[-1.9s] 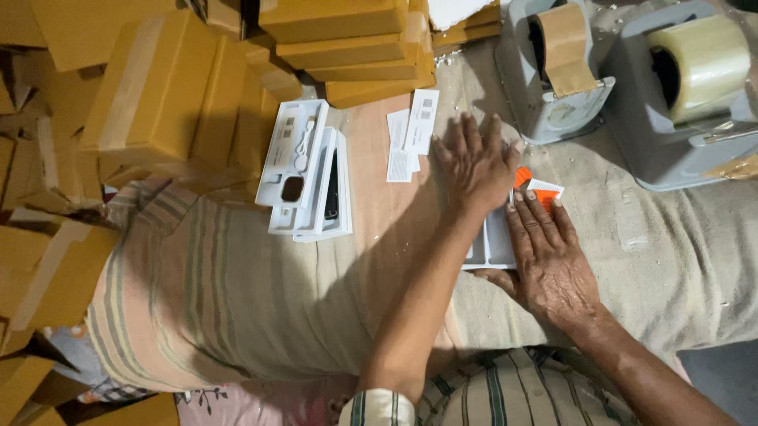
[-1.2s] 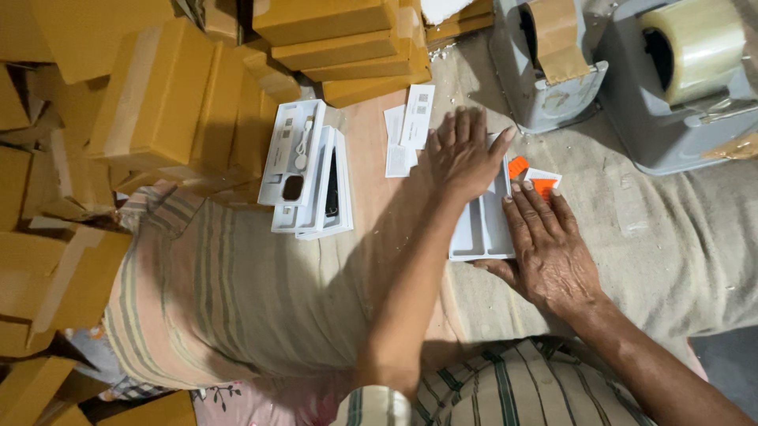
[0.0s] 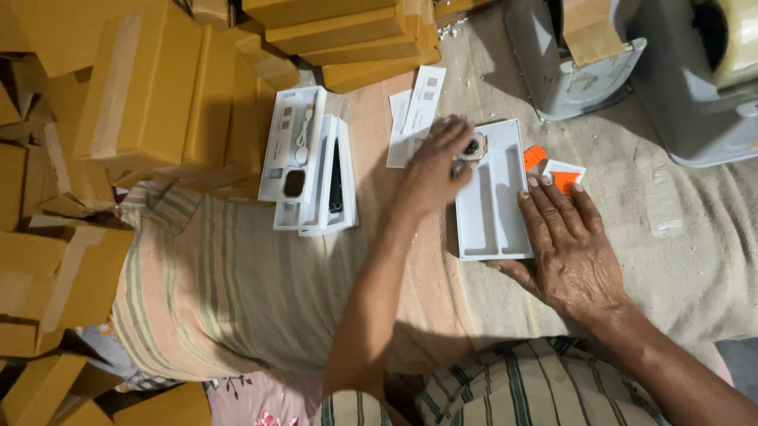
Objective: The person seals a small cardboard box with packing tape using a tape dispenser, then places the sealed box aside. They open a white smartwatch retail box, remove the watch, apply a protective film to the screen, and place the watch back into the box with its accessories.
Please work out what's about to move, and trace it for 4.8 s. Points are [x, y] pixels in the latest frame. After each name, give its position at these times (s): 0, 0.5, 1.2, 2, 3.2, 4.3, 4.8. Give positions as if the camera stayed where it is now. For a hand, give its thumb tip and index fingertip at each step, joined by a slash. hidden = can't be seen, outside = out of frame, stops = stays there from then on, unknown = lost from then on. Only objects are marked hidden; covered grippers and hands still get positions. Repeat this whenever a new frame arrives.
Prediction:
left hand: [476, 169]/[470, 124] [545, 174]/[476, 132] [539, 167]/[480, 127] [535, 156]/[477, 112] [530, 183]/[495, 149] [545, 153]/[487, 106] [527, 133]/[511, 117]

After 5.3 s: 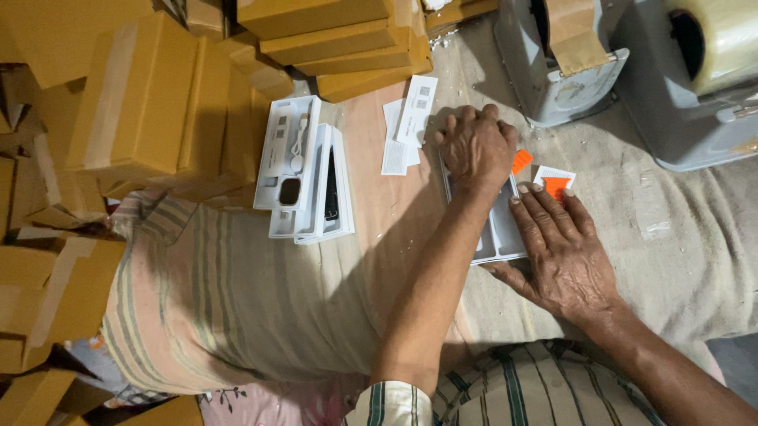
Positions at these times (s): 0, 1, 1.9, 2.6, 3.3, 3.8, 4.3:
left hand: [505, 127]/[493, 120] [489, 119]/[474, 126] [521, 173]/[465, 135] [527, 170]/[469, 126] [516, 164]/[448, 130] [530, 167]/[464, 128] [532, 164]/[461, 127]

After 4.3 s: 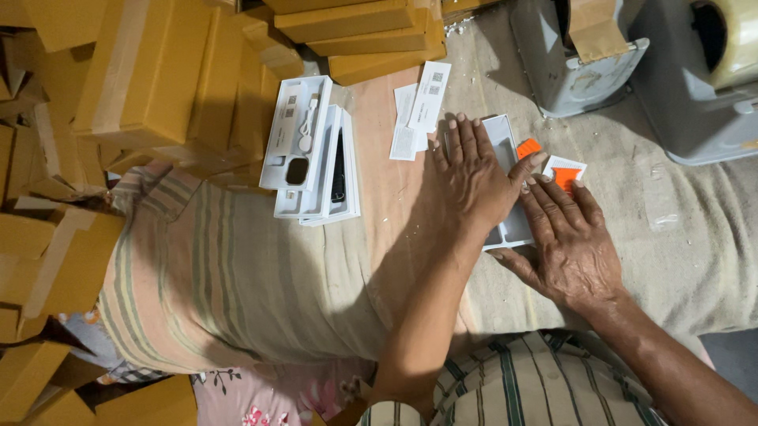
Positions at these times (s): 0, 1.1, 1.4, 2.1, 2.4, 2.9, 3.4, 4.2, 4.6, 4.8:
left hand: [541, 156]/[471, 116] [518, 116]/[492, 89] [516, 110]/[491, 81] [531, 166]/[471, 126] [533, 167]/[475, 127] [535, 164]/[475, 122] [535, 165]/[476, 123] [533, 162]/[478, 119] [537, 153]/[479, 114] [536, 153]/[480, 114]

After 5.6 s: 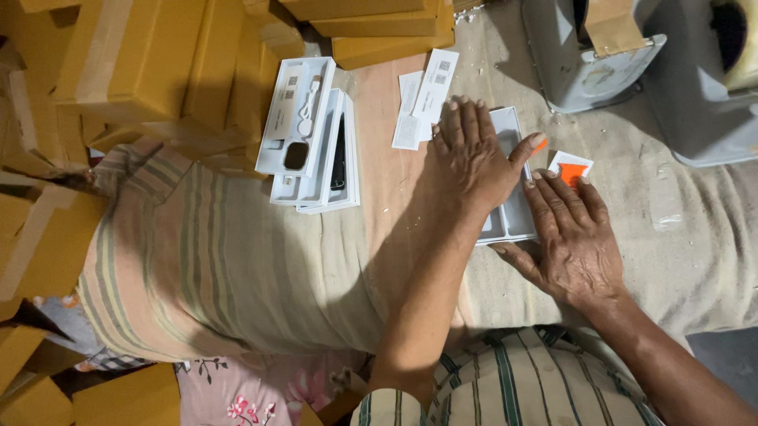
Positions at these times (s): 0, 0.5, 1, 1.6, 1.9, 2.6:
left hand: [540, 138]/[476, 99] [532, 165]/[469, 124] [532, 175]/[458, 139] [523, 186]/[461, 144] [521, 244]/[469, 181] [485, 242]/[464, 224]
right hand: [499, 247]/[532, 180] [498, 248]/[531, 182] [498, 247]/[530, 181] [498, 247]/[531, 182] [565, 247]/[614, 200] [548, 254]/[572, 230]

